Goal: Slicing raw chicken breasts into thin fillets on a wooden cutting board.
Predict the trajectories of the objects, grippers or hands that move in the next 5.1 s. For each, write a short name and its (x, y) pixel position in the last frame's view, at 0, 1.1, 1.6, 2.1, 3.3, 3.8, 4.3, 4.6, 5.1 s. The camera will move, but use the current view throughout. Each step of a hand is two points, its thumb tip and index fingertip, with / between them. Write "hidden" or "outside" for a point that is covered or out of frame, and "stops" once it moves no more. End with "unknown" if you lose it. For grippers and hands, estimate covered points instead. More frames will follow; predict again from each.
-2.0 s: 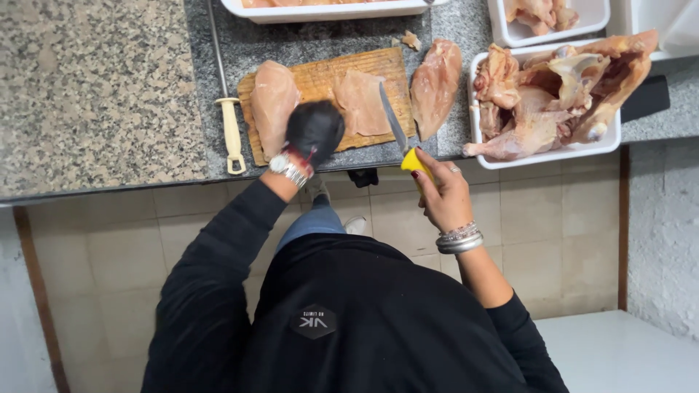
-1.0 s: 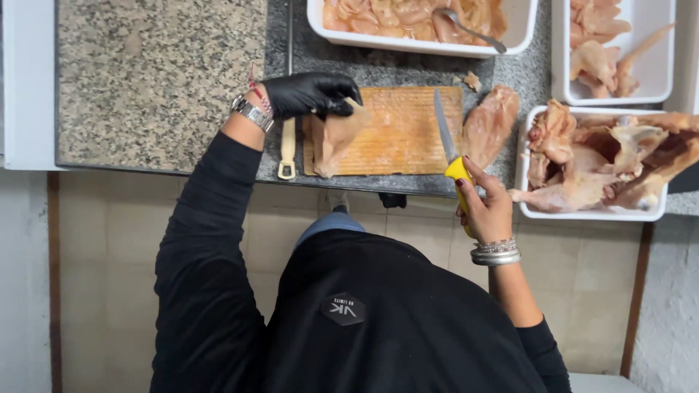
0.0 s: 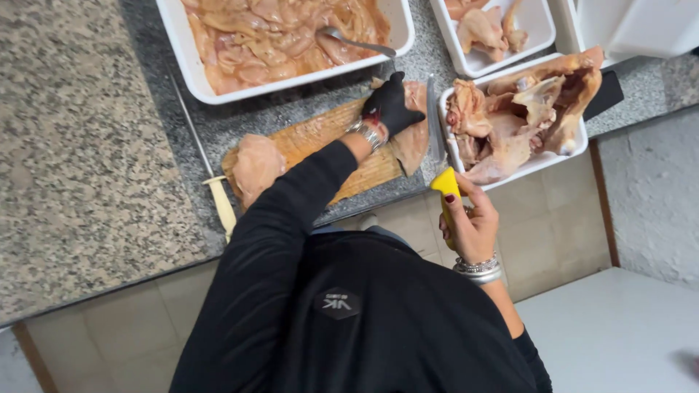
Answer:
yellow-handled knife: (442, 172) (430, 120) (403, 148) (386, 155) (397, 167) (402, 171) (340, 153) (368, 173) (362, 185)
raw chicken breast: (411, 131) (349, 152) (346, 131) (335, 142) (334, 155) (335, 153) (328, 160) (331, 151) (330, 149)
left hand: (422, 114)/(403, 76) (356, 128)/(357, 103) (345, 143)/(327, 124) (329, 129)/(308, 125) (303, 138)/(312, 149) (331, 149)/(316, 143) (319, 159)/(310, 144) (310, 157)/(302, 143) (311, 160)/(302, 143)
right hand: (454, 195)/(455, 173) (439, 145)/(443, 121) (410, 176)/(413, 153) (397, 170)/(390, 147) (409, 184)/(399, 160) (415, 188)/(407, 163) (348, 157)/(338, 139) (385, 183)/(372, 164) (376, 192)/(369, 175)

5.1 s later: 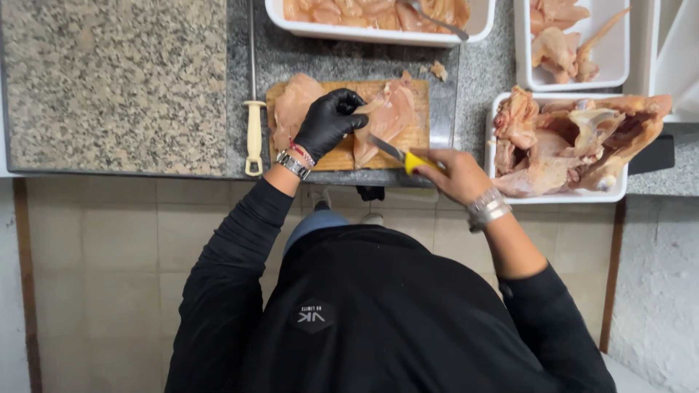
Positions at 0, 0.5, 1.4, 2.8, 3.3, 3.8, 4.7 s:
yellow-handled knife: (405, 159) (390, 168) (428, 156) (445, 176) (415, 171) (403, 127) (418, 134)
raw chicken breast: (384, 120) (382, 114) (381, 126) (371, 142) (367, 124) (358, 112) (359, 118)
thin chicken fillet: (371, 115) (365, 114) (312, 118) (280, 127) stops
left hand: (364, 123)/(361, 104) (362, 115)/(360, 99) (331, 119)/(315, 74) (402, 119)/(401, 108) (405, 92)/(397, 91) (405, 87)/(403, 85) (379, 90)/(378, 86)
right hand: (416, 170)/(415, 152) (402, 180)/(397, 161) (443, 169)/(440, 151) (451, 192)/(452, 180) (427, 190)/(419, 177) (415, 140)/(407, 131) (433, 147)/(429, 138)

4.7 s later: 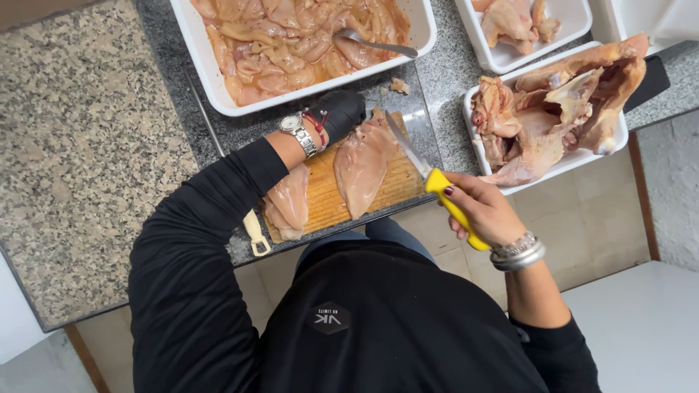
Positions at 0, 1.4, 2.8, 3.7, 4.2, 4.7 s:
yellow-handled knife: (430, 177) (400, 187) (430, 164) (420, 171) (422, 155) (400, 131)
left hand: (369, 122)/(367, 118) (368, 92)/(366, 94) (382, 78)/(389, 82) (370, 154)/(343, 126) (393, 176)/(356, 136) (408, 183)/(384, 137)
right hand: (450, 189)/(441, 175) (421, 192)/(412, 187) (441, 179)/(441, 162) (429, 193)/(431, 166) (435, 172)/(429, 148) (416, 141)/(410, 123)

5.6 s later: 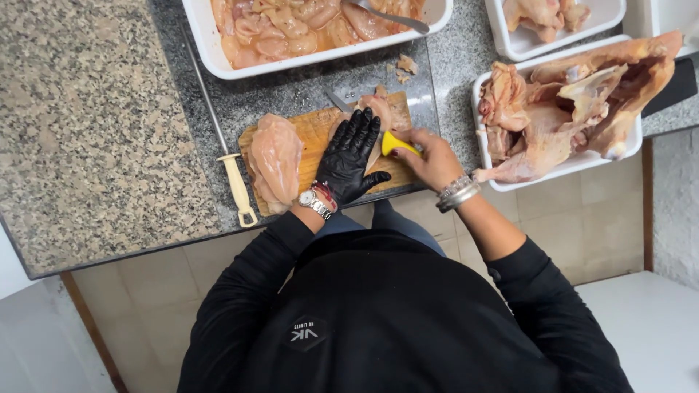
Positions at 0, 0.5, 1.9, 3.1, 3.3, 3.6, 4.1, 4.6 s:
yellow-handled knife: (384, 140) (379, 158) (368, 204) (383, 237) (417, 225) (448, 200) (436, 183) (423, 181)
raw chicken breast: (366, 129) (366, 129) (366, 129) (360, 148) (356, 141) (369, 129) (359, 154) (359, 154)
thin chicken fillet: hidden hidden hidden hidden hidden hidden (346, 153) (267, 174)
left hand: (387, 175)/(376, 123) (388, 177)/(379, 124) (383, 171)/(380, 131) (366, 136)/(382, 121) (360, 107)/(366, 101) (368, 130)/(358, 104) (366, 150)/(366, 136) (268, 147)/(273, 139)
right hand: (394, 152)/(396, 137) (389, 172)/(391, 154) (381, 217)/(382, 201) (395, 248)/(394, 231) (430, 239)/(431, 221) (455, 218)/(463, 200) (447, 201)/(452, 181) (436, 199)/(436, 177)

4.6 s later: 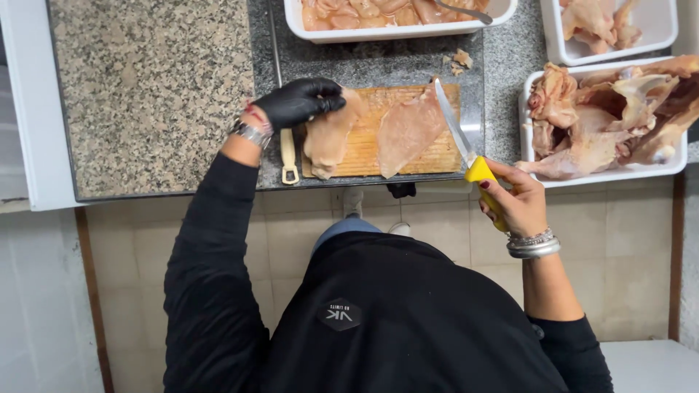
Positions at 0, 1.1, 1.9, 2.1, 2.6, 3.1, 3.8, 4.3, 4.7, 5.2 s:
yellow-handled knife: (474, 165) (478, 159) (479, 165) (483, 163) (485, 166) (485, 155) (458, 121) (452, 142) (440, 125) (442, 156)
raw chicken breast: (411, 130) (425, 122) (412, 118) stops
thin chicken fillet: (332, 131) (323, 110) stops
small chicken trimming: hidden hidden (444, 88) (456, 77) (453, 61) stops
left hand: (337, 107)/(342, 103) (413, 110)/(422, 78) (443, 73)/(458, 68) (464, 63)/(465, 61) (436, 53)/(438, 53) (424, 121)/(436, 88) (435, 147)/(439, 102) (435, 145)/(441, 102) (434, 145)/(440, 101) (435, 144)/(443, 105)
right hand: (486, 183)/(488, 163) (477, 178)/(493, 157) (479, 185)/(486, 168) (483, 183)/(490, 166) (484, 187)/(491, 168) (485, 176)/(497, 152) (460, 141)/(467, 119) (457, 160)/(461, 140) (446, 140)/(448, 121) (448, 171)/(453, 152)

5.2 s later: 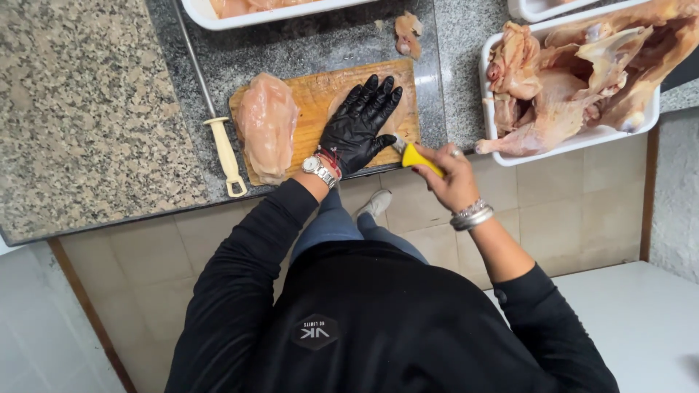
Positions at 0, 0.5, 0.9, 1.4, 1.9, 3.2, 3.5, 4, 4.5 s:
yellow-handled knife: (406, 151) (392, 153) (383, 159) (380, 172) (372, 184) (432, 173) (419, 168) (381, 167) (368, 172)
raw chicken breast: (366, 112) (366, 112) (366, 112) (366, 112) (366, 112) (378, 105) (373, 111) (370, 128) (370, 128)
thin chicken fillet: hidden hidden hidden hidden hidden hidden (355, 123) (313, 117) (312, 107)
left hand: (397, 138)/(401, 94) (393, 133)/(398, 94) (393, 130)/(398, 91) (393, 128)/(392, 82) (396, 128)/(393, 82) (385, 109)/(372, 83) (363, 78)/(359, 70) (317, 76)/(317, 74) (312, 73)/(306, 61)
right hand: (415, 167)/(418, 146) (404, 167)/(404, 148) (392, 172)/(394, 152) (388, 189)/(389, 170) (380, 201)/(380, 183) (439, 193)/(448, 173) (422, 185)/(433, 164) (393, 192)/(392, 163) (379, 197)/(378, 167)

